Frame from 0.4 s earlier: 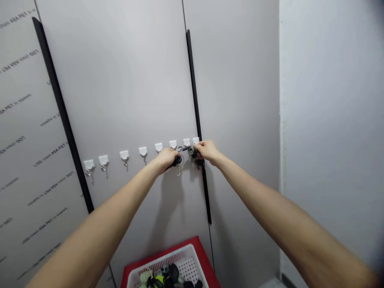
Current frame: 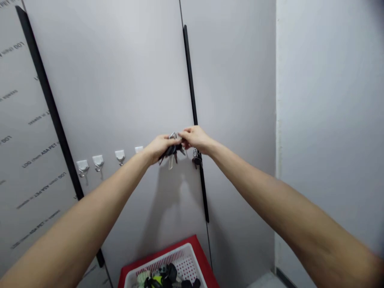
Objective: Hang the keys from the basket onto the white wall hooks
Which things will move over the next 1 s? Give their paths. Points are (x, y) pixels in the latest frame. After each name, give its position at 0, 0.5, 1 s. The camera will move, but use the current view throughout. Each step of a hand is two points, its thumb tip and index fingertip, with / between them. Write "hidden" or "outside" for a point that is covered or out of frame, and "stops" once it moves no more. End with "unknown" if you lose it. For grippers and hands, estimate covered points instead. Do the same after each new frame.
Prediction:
long black key bunch with metal clasp: (170, 150) (171, 282) hidden
key bunch with black fob: (197, 159) (195, 157) (208, 125)
left hand: (181, 143)/(181, 143) (166, 281)/(169, 280) outside/(167, 285)
right hand: (178, 137)/(178, 142) (192, 162)/(196, 154) (208, 129)/(206, 127)

